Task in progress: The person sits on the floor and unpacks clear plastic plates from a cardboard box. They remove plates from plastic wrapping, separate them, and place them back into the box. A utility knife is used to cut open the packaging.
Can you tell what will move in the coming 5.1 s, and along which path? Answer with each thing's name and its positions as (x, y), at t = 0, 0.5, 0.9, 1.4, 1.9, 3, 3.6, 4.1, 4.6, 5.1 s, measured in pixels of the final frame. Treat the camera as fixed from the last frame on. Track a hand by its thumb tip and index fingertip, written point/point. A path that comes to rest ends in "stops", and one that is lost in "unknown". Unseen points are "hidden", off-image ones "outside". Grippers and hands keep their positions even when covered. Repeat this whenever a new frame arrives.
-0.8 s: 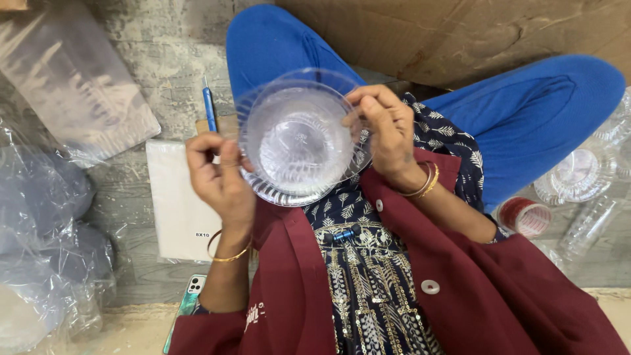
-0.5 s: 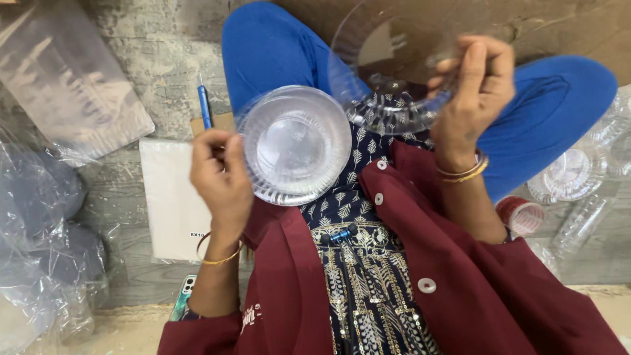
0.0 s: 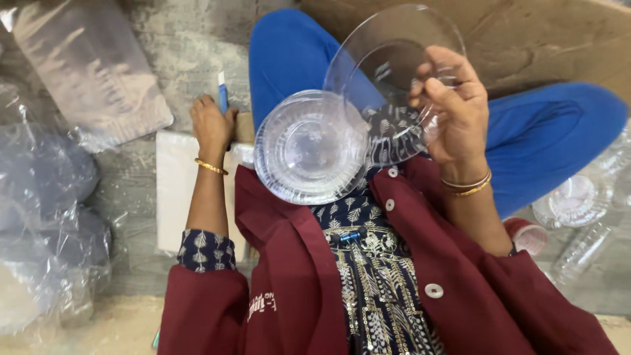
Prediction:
single clear plastic plate: (394, 85) (382, 197) (388, 215) (393, 224) (389, 241) (389, 245) (392, 245) (390, 242) (397, 222) (315, 150)
blue utility knife: (223, 97) (300, 109) (350, 146) (364, 153) (354, 180) hidden (344, 195) (332, 208) (321, 204) (197, 110)
left hand: (230, 105)/(209, 96) (290, 117)/(294, 111) (353, 155)/(359, 140) (376, 178)/(370, 158) (347, 246)/(348, 186) (356, 191)/(338, 193) (321, 262)/(346, 200) (326, 259)/(327, 210) (319, 245)/(313, 201) (178, 110)/(177, 96)
right hand: (434, 84)/(437, 56) (396, 138)/(387, 144) (399, 166)/(390, 171) (402, 171)/(393, 177) (396, 189)/(385, 196) (392, 194)/(382, 204) (388, 198)/(381, 204) (392, 194)/(384, 200) (406, 171)/(396, 180) (343, 128)/(354, 105)

